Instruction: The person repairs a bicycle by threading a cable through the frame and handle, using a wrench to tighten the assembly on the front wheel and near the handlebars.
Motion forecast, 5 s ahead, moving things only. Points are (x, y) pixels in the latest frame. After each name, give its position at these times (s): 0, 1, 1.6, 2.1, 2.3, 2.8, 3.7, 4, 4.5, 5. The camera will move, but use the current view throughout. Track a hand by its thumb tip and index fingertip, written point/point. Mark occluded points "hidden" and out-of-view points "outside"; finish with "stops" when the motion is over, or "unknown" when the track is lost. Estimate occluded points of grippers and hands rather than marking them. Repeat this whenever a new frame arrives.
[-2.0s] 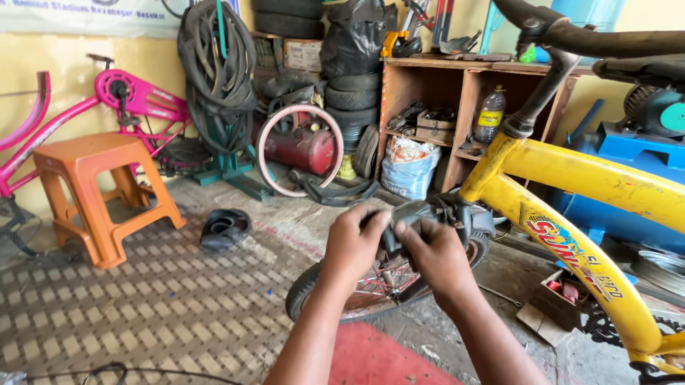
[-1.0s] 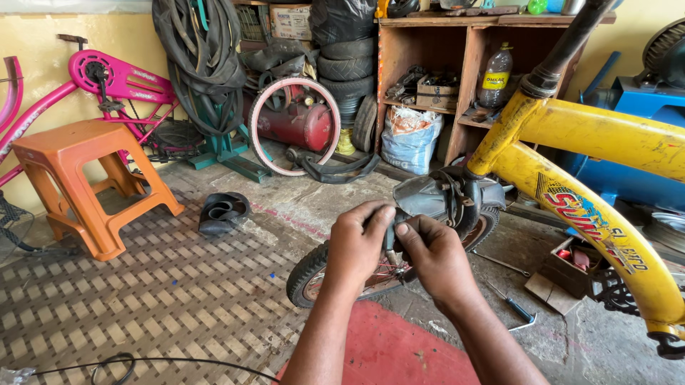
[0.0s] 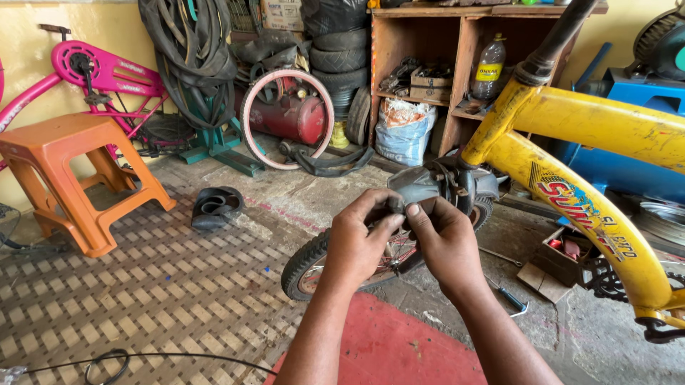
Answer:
black brake pad with bolt: (395, 205) (648, 311) (576, 320) (551, 302) (538, 292) (447, 218) (371, 193) (375, 193) (392, 197) (380, 201)
small silver open-ended wrench: hidden hidden outside outside outside (514, 252) (402, 212) (406, 225) (414, 222) (391, 235)
left hand: (399, 220)/(398, 202) (673, 329)/(657, 321) (587, 329)/(574, 315) (562, 313)/(552, 301) (550, 303)/(541, 290) (453, 224)/(449, 211) (369, 202)/(371, 185) (375, 200)/(376, 183) (396, 203)/(401, 190) (372, 193)/(380, 189)
right hand: (410, 210)/(408, 219) outside outside outside outside (512, 257)/(504, 265) (414, 225)/(405, 229) (416, 229)/(409, 233) (419, 228)/(402, 230) (393, 246)/(388, 248)

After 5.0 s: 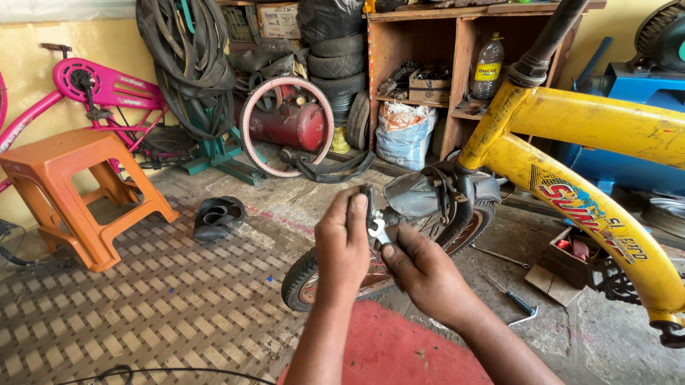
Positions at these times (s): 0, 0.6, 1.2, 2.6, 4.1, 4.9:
black brake pad with bolt: (370, 205) (395, 217) (395, 219) (395, 219) (391, 226) (403, 220)
small silver open-ended wrench: (382, 237) (430, 221) (432, 220) (438, 226) (438, 225) (446, 218)
left hand: (362, 198)/(370, 194) (393, 211)/(397, 204) (391, 209)/(396, 203) (393, 210)/(394, 203) (386, 209)/(383, 193) (406, 227)/(402, 247)
right hand: (383, 248)/(380, 251) (403, 231)/(405, 233) (411, 224)/(403, 222) (406, 232)/(408, 225) (407, 234)/(403, 232) (417, 223)/(409, 224)

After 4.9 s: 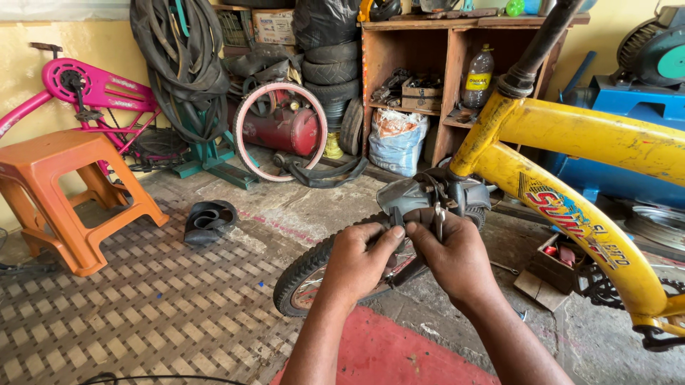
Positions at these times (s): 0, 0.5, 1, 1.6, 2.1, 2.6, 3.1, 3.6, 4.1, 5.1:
black brake pad with bolt: (397, 222) (398, 221) (400, 224) (394, 227) (406, 248) (418, 243) stops
small silver open-ended wrench: (439, 221) (436, 220) (436, 220) (441, 223) (499, 235) (468, 238) (460, 244) (443, 245) (439, 250) (455, 251)
left hand: (400, 230)/(395, 250) (396, 222)/(393, 246) (409, 239)/(392, 214) (396, 235)/(403, 229) (414, 245)/(415, 242) (419, 239)/(418, 230) stops
right hand: (411, 226)/(403, 227) (409, 226)/(402, 232) (411, 229)/(403, 233) (420, 226)/(420, 216) (467, 236)/(465, 233) (442, 244)/(442, 238) (435, 245)/(441, 241) (428, 244)/(441, 244) (426, 248)/(442, 244) (431, 249)/(439, 248)

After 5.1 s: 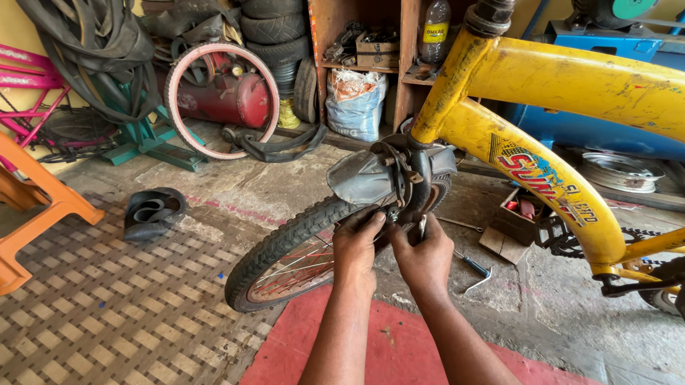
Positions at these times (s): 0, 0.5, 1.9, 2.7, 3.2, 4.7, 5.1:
small silver open-ended wrench: (422, 227) (410, 227) (434, 215) (435, 211) (415, 220) (397, 221) (402, 219)
left hand: (381, 215)/(379, 208) (382, 214)/(379, 207) (368, 212)/(371, 208) (361, 211)/(354, 204) (377, 211)/(383, 209) (364, 217)/(369, 209) (365, 224)/(359, 215)
right hand: (396, 227)/(404, 225) (389, 228)/(400, 223) (400, 217)/(418, 213) (390, 218)/(419, 204) (389, 219)/(403, 218) (386, 219)/(393, 223) (386, 216)/(398, 222)

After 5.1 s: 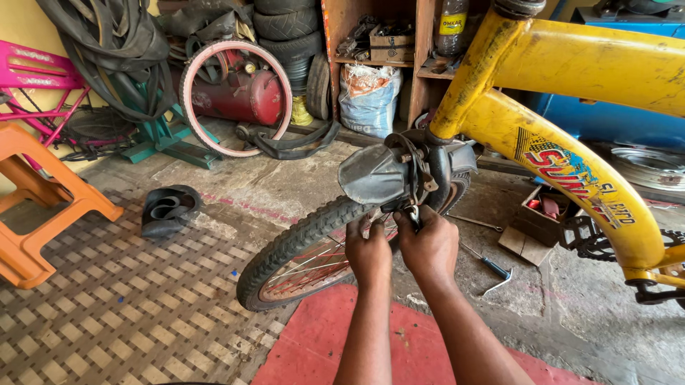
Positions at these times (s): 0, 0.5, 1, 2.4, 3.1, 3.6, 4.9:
small silver open-ended wrench: (415, 217) (414, 217) (432, 217) (420, 219) (419, 220) (422, 215) (421, 213)
left hand: (376, 222)/(370, 213) (391, 209)/(400, 210) (395, 203)/(400, 201) (396, 202)/(403, 203) (394, 202)/(401, 201) (396, 201)/(400, 204) (398, 199)/(409, 201)
right hand: (399, 214)/(411, 220) (401, 213)/(411, 218) (434, 228)/(433, 217) (433, 223)/(420, 211) (426, 224)/(431, 218) (434, 220)/(435, 212) (427, 215)/(430, 207)

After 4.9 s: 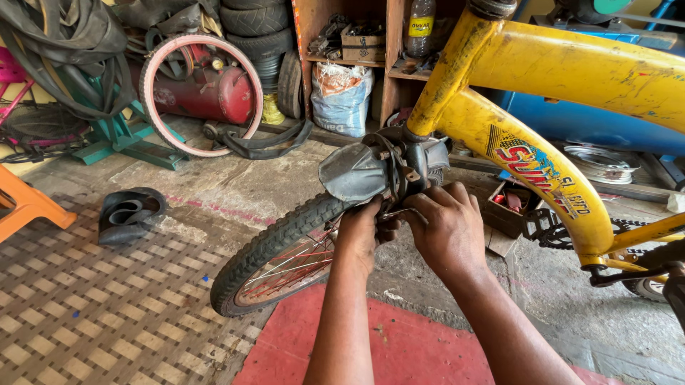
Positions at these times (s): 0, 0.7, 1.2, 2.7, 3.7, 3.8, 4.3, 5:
small silver open-ended wrench: (400, 212) (405, 213) (401, 209) (430, 225) outside outside (78, 384) (82, 383)
left hand: (377, 198)/(388, 200) (379, 201)/(389, 202) (381, 194)/(393, 202) (371, 211)/(376, 222) outside outside outside outside
right hand: (407, 213)/(409, 206) (414, 214)/(420, 209) (409, 212)/(403, 202) (415, 223)/(431, 212) outside outside outside (87, 384)/(88, 376)

